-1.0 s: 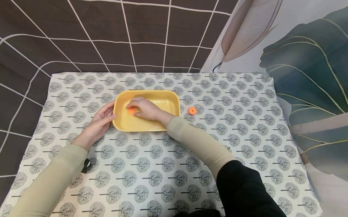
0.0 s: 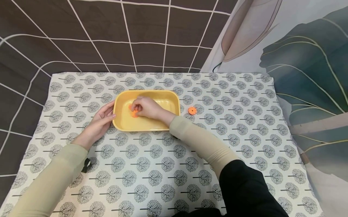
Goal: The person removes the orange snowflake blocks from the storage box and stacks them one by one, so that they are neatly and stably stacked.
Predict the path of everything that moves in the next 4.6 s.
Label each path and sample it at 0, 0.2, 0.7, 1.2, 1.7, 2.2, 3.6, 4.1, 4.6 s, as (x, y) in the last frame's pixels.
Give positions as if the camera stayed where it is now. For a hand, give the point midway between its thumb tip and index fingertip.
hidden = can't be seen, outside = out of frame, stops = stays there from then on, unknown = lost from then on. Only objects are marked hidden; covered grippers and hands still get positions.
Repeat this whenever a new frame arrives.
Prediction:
orange snowflake block: (134, 113) (135, 112) (146, 107) (164, 102) (182, 101) (192, 108) (192, 110) stops
right hand: (134, 113) (135, 113) (147, 105) (166, 98) (187, 99) (196, 105) (197, 108) (193, 101) (168, 99)

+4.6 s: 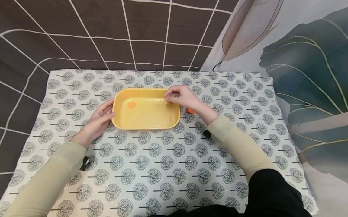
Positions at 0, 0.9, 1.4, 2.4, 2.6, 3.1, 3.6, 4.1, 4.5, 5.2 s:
orange snowflake block: (132, 105) (132, 105) (132, 105) (132, 105) (134, 107) (136, 110) (140, 109) (155, 103) (171, 102) (189, 106)
right hand: (168, 98) (139, 107) (135, 104) (131, 105) (132, 107) (134, 112) (140, 109) (157, 99) (174, 98) (193, 103)

